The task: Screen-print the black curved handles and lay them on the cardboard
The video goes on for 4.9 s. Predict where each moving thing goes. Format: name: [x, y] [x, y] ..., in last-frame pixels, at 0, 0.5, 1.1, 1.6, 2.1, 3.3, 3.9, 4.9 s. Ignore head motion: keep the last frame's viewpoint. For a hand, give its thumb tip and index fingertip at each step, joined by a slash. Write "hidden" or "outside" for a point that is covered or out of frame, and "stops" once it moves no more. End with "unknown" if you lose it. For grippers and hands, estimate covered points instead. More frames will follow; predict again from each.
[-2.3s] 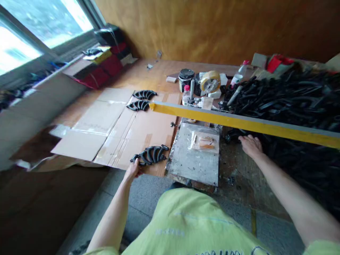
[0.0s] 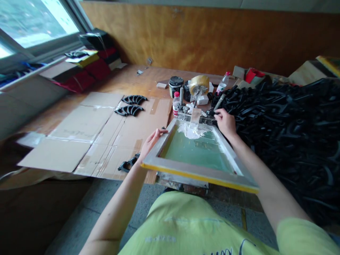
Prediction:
yellow-edged screen printing frame: [194, 152] [212, 118] stops
nested bunch of black curved handles: [128, 164] [128, 164] [113, 164] [109, 158] [115, 155] [118, 153] [118, 146] [120, 123]
black curved handle: hidden [188, 145] [117, 179] [121, 177] [121, 176] [118, 163] [114, 155] [113, 125]
left hand: [161, 131]/[167, 133] [174, 146]/[178, 149] [115, 180]/[119, 184] [118, 179]/[122, 183] [119, 179]/[123, 184] [120, 164]/[124, 170] [132, 155]/[129, 151] [137, 145]/[137, 140]
right hand: [214, 118]/[213, 114] [190, 149]/[189, 148] [136, 171]/[142, 165] [134, 166]/[141, 160] [134, 160]/[141, 155] [137, 156]/[140, 156] [132, 154]/[135, 151] [157, 149]/[155, 147]

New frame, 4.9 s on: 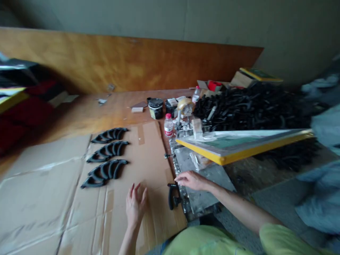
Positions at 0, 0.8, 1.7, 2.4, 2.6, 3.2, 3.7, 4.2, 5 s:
yellow-edged screen printing frame: [228, 143] [228, 143] [240, 164] [215, 174] [217, 175] [250, 174] [264, 143] stops
small wooden squeegee: [197, 127] [197, 127] [197, 127] [216, 159] [221, 156] [242, 133] stops
black curved handle: hidden [237, 154] hidden hidden hidden hidden [207, 159] [164, 196] [162, 190]
black curved handle: hidden hidden hidden hidden hidden hidden [246, 149] [233, 151] [211, 160]
left hand: [145, 190]/[140, 184] [182, 193]/[172, 192] [193, 165]/[193, 162] [190, 180]/[183, 176] [192, 180]/[185, 175] [197, 168]/[194, 166] [207, 166]/[204, 167] [167, 199]/[163, 198] [166, 184]/[153, 190]
right hand: [179, 182]/[174, 181] [236, 152]/[232, 144] unknown

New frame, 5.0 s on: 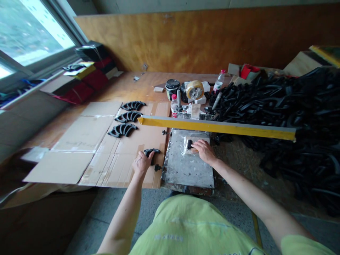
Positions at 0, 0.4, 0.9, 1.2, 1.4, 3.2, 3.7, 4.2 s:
yellow-edged screen printing frame: [210, 126] [206, 132] [192, 159] [192, 158] [192, 158] [202, 127] [202, 127] [197, 155]
small wooden squeegee: [195, 111] [195, 111] [193, 129] [192, 144] [191, 142] [196, 113] stops
black curved handle: [192, 145] [196, 145] hidden hidden hidden [141, 156] hidden hidden
left hand: [153, 151]/[144, 153] [153, 120]/[167, 121] [170, 155]/[168, 149] [170, 156]/[169, 150] [170, 156]/[169, 150] [143, 161]/[145, 160] [152, 135]/[154, 140] [162, 141]/[169, 143]
right hand: [197, 148]/[191, 147] [207, 146]/[204, 140] [194, 131]/[192, 129] [199, 147]/[196, 149] [198, 144]/[193, 145] unknown

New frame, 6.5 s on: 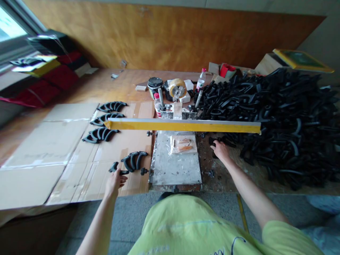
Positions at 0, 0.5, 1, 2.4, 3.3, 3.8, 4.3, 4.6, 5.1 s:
yellow-edged screen printing frame: [181, 125] [181, 125] [180, 153] [182, 155] [202, 122] [202, 122] [188, 144] [182, 159] [182, 156]
small wooden squeegee: [177, 110] [177, 110] [177, 110] [177, 110] [177, 110] [177, 110] [177, 110] [174, 122] [176, 144]
black curved handle: [214, 142] [193, 139] hidden hidden [113, 172] [117, 171] [114, 173] stops
black curved handle: hidden hidden hidden hidden [217, 141] [186, 142] hidden hidden hidden
left hand: [124, 166]/[127, 173] [131, 145]/[133, 148] [141, 140]/[151, 141] [142, 146]/[151, 145] [116, 171]/[124, 175] [120, 162]/[120, 169] [135, 130]/[150, 133] [155, 157]/[152, 150] [156, 158]/[156, 153]
right hand: [211, 146]/[212, 143] [198, 141]/[194, 137] [204, 131]/[200, 128] [191, 114]/[189, 106] [213, 147]/[213, 146] [190, 143]/[187, 142] [199, 135]/[195, 133] [182, 124]/[179, 115] [182, 144]/[181, 145]

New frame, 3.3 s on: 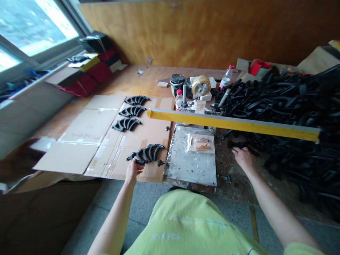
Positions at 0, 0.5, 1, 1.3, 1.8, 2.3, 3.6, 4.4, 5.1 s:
yellow-edged screen printing frame: [223, 123] [223, 123] [206, 144] [196, 158] [196, 155] [196, 157] [217, 115] stops
small wooden squeegee: [200, 107] [200, 107] [200, 107] [200, 119] [199, 142] [199, 122] hidden [201, 109] [201, 109]
black curved handle: [152, 152] [152, 152] [152, 152] [152, 152] [152, 152] [152, 152] [152, 152] [143, 151] [131, 145]
black curved handle: [146, 154] [146, 154] [146, 154] [146, 154] [146, 154] [146, 154] [146, 154] [136, 152] [122, 143]
black curved handle: [141, 156] [141, 156] [141, 156] [141, 156] [141, 156] [141, 156] [141, 156] [129, 155] [116, 143]
black curved handle: [134, 159] [137, 159] [134, 160] [134, 160] [134, 160] [134, 160] [134, 160] [121, 152] [107, 145]
black curved handle: [237, 145] [204, 141] hidden hidden hidden hidden [129, 159] [103, 151] [90, 147]
left hand: [137, 158]/[143, 164] [140, 151]/[140, 157] [161, 123]/[173, 128] [173, 152]/[169, 144] [173, 152]/[173, 148] [172, 150]/[171, 144] [157, 153]/[166, 156] unknown
right hand: [232, 151]/[232, 150] [208, 144]/[205, 141] [219, 136]/[215, 134] [202, 123]/[201, 114] [201, 143]/[200, 144] [197, 127]/[194, 115] [167, 156]/[166, 155] [141, 157]/[146, 155] [128, 155]/[133, 150]

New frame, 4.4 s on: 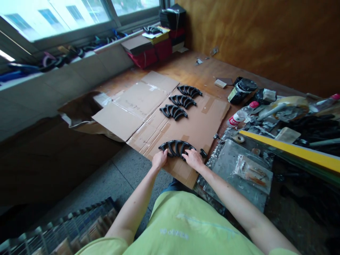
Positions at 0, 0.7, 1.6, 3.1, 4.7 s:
yellow-edged screen printing frame: [295, 150] [295, 150] [295, 150] [255, 177] [235, 182]
small wooden squeegee: [287, 135] [287, 135] [287, 135] [287, 135] [270, 151]
black curved handle: [187, 149] [180, 138] [195, 139] stops
black curved handle: [181, 147] [174, 134] [190, 137] stops
black curved handle: [175, 147] [168, 131] [185, 135] stops
black curved handle: [169, 141] [163, 130] [182, 135] stops
black curved handle: [179, 146] [156, 129] [178, 135] stops
right hand: [183, 154]/[185, 152] [172, 146]/[175, 142] [302, 203]/[296, 192] [293, 189]/[285, 180] [282, 158]/[287, 145]

